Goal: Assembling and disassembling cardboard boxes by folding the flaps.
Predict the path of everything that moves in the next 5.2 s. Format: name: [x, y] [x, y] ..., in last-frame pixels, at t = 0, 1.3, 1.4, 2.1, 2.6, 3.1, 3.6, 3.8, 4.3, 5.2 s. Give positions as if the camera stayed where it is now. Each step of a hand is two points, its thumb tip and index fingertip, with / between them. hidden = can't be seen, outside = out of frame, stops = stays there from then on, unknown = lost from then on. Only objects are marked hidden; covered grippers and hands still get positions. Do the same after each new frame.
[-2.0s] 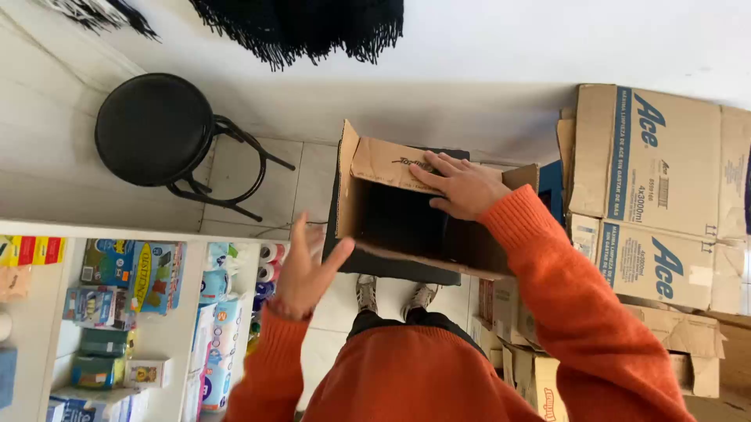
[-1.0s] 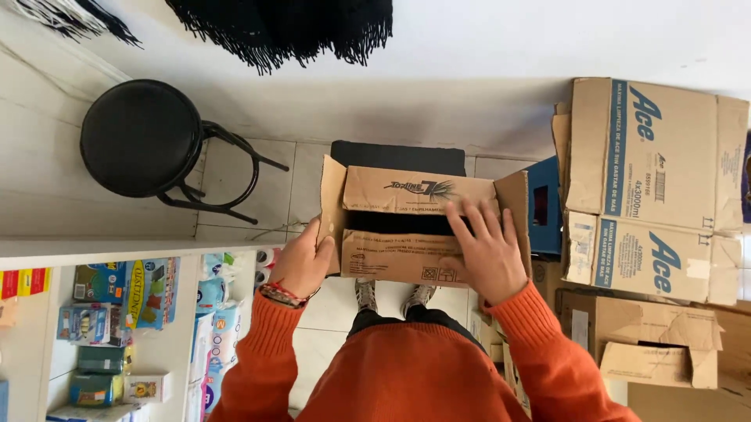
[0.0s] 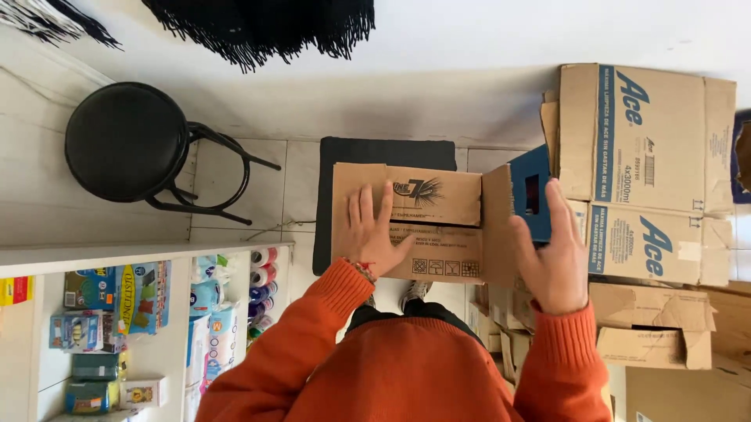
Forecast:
Topline 7 cardboard box: [413, 224] [410, 224] [413, 223] [403, 224] [401, 225] [402, 225] [412, 224] [414, 225] [413, 183] [416, 192]
left hand: [413, 238]/[388, 181] [455, 203]/[427, 174] [424, 203]/[422, 201] [384, 171]/[371, 180] [393, 176]/[378, 169] [382, 281]/[371, 245] [370, 250]/[331, 206] [319, 196]/[344, 197] [308, 176]/[341, 176] [371, 254]/[346, 200]
right hand: [512, 216]/[534, 184] [426, 242]/[420, 220] [423, 242]/[410, 224] [395, 269]/[427, 267] [389, 278]/[416, 273] [392, 266]/[413, 256] [473, 211]/[485, 195] [480, 188]/[449, 208] [501, 194]/[475, 199] [490, 185]/[485, 179]

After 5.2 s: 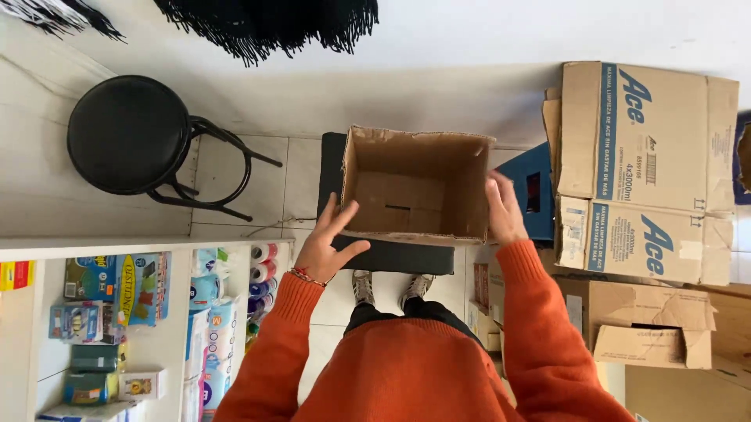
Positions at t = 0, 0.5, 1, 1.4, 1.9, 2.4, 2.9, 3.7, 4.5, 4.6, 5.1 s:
Topline 7 cardboard box: [417, 188] [414, 194] [408, 200] [408, 201] [414, 196] [416, 195] [418, 204] [416, 217] [423, 218] [422, 214] [441, 220]
left hand: [371, 249]/[347, 195] [369, 216]/[327, 213] [392, 222]/[383, 187] [432, 207]/[422, 172] [452, 159]/[414, 160] [451, 139]/[414, 149] [448, 174]/[409, 170] [388, 225]/[375, 205] [386, 225]/[396, 185] [384, 221]/[362, 173] [390, 219]/[371, 196]
right hand: [490, 182]/[485, 177] [483, 176]/[474, 165] [429, 217]/[446, 198] [460, 206]/[470, 167] [475, 206]/[479, 176] [472, 206]/[472, 188] [430, 214]/[432, 197] [400, 228]/[413, 235] [413, 242]/[419, 219] [433, 235]/[447, 214] [507, 215]/[491, 225]

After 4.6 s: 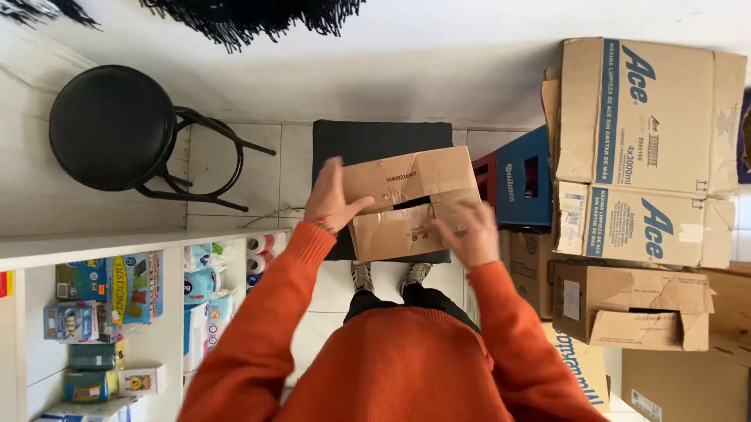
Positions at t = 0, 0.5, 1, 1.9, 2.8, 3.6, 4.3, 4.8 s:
Topline 7 cardboard box: [413, 203] [432, 210] [469, 249] outside [622, 404] [639, 386] stops
large Ace cardboard box: [649, 152] [649, 152] [649, 152] [649, 152] [649, 152] [698, 204] [738, 177] [667, 213]
left hand: [376, 210]/[352, 161] [382, 208]/[363, 184] [400, 200]/[406, 179] outside/[567, 379] [559, 370]/[574, 348] [556, 232]/[531, 217] [576, 237]/[547, 224] [500, 250]/[486, 230]
right hand: [427, 223]/[441, 201] [504, 200]/[488, 210] [531, 295]/[511, 282] outside outside [572, 259]/[561, 259] [647, 262]/[636, 262] [637, 284]/[643, 280]

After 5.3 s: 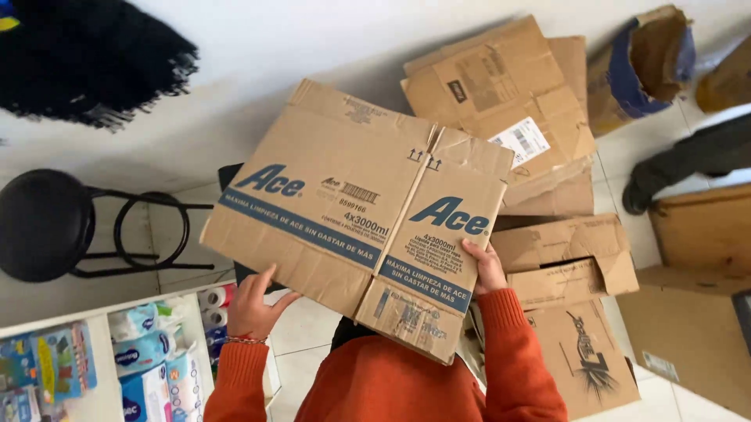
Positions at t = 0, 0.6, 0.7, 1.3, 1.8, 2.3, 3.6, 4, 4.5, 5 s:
large Ace cardboard box: [358, 217] [266, 232] [255, 231] [243, 218] [235, 198] [217, 211] [198, 217] [191, 211] [217, 211] [243, 202]
left hand: [298, 293]/[273, 263] [221, 280]/[227, 257] [217, 272]/[227, 251] [227, 246]/[232, 234] [184, 179]/[193, 171] [216, 159]/[220, 153] [118, 241]/[75, 223] [134, 238]/[91, 211] [129, 230]/[146, 234] [100, 224]/[130, 223]
right hand: [460, 235]/[466, 226] [391, 225]/[397, 214] [380, 222]/[387, 213] [406, 197]/[393, 196] [351, 154]/[367, 138] [343, 181]/[356, 203] [295, 224]/[303, 193] [294, 221]/[296, 202] [401, 141]/[410, 120] [378, 198]/[396, 164]

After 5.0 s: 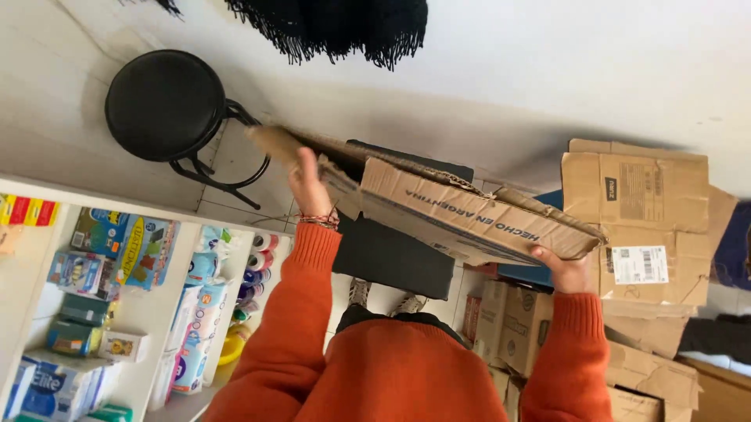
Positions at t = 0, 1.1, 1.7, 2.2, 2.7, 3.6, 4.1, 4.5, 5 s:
large Ace cardboard box: [434, 202] [396, 161] [260, 185] [246, 201] [192, 205] [234, 220] [227, 223] [235, 219] [235, 219]
left hand: [291, 151]/[293, 156] [249, 126]/[223, 123] [196, 162]/[231, 185] [217, 196]/[234, 200] [234, 195]/[221, 194] [256, 214]/[241, 214] [277, 216]/[269, 223] [311, 204]/[310, 206] [453, 222]/[448, 222]
right hand: [516, 248]/[546, 227] [464, 208]/[467, 179] [316, 193]/[312, 188] [278, 206]/[254, 192] [290, 209]/[292, 199] [278, 217]/[280, 215] [284, 229]/[289, 221] [309, 206]/[299, 208] [448, 217]/[438, 222]

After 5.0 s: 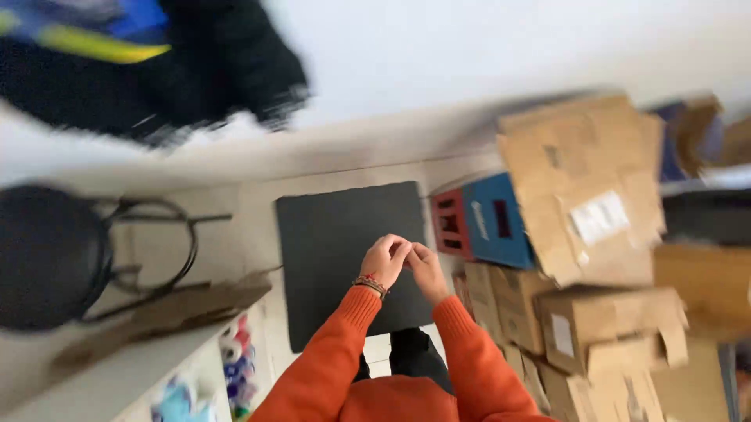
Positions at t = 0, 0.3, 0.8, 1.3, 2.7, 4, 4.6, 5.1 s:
small cardboard box with white shipping label: [583, 188] [583, 188] [604, 179] [619, 178] [518, 238] [375, 275] [369, 285] [371, 283]
left hand: [409, 242]/[405, 242] [488, 261]/[482, 254] [513, 259]/[505, 256] [501, 254]/[492, 251] [417, 285]/[408, 250] [324, 314]/[331, 294] [288, 282]/[284, 268] [301, 280]/[288, 270]
right hand: [404, 241]/[395, 249] [509, 259]/[508, 258] [561, 228]/[578, 255] [602, 235]/[593, 263] [542, 271]/[541, 264] [454, 261]/[420, 239] [449, 263]/[433, 245] [437, 273]/[432, 226]

